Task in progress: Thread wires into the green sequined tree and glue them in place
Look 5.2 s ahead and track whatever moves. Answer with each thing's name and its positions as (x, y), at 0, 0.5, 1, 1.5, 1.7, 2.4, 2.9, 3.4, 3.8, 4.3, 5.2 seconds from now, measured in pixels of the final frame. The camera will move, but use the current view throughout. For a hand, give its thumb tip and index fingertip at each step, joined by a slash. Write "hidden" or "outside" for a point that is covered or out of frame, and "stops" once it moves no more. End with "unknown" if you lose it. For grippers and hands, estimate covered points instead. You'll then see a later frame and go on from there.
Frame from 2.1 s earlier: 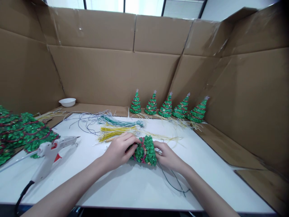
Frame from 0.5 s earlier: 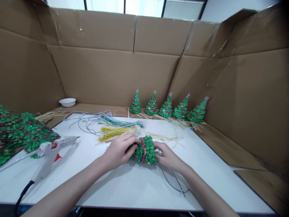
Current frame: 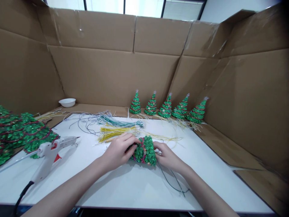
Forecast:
right hand: (152, 153)/(143, 151) (152, 153)/(142, 152) (152, 153)/(143, 152) (151, 152)/(143, 152) (151, 152)/(142, 152) (152, 151)/(145, 152) (149, 149)/(145, 152) (148, 148)/(144, 152) (148, 150)/(143, 150) (149, 150)/(144, 152) (149, 147)/(145, 151)

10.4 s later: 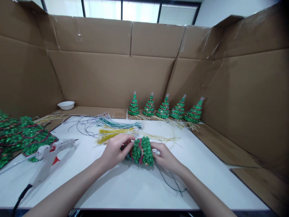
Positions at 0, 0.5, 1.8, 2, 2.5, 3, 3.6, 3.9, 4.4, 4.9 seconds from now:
right hand: (147, 150)/(145, 154) (147, 150)/(145, 155) (148, 150)/(146, 155) (150, 151)/(146, 155) (150, 153)/(146, 156) stops

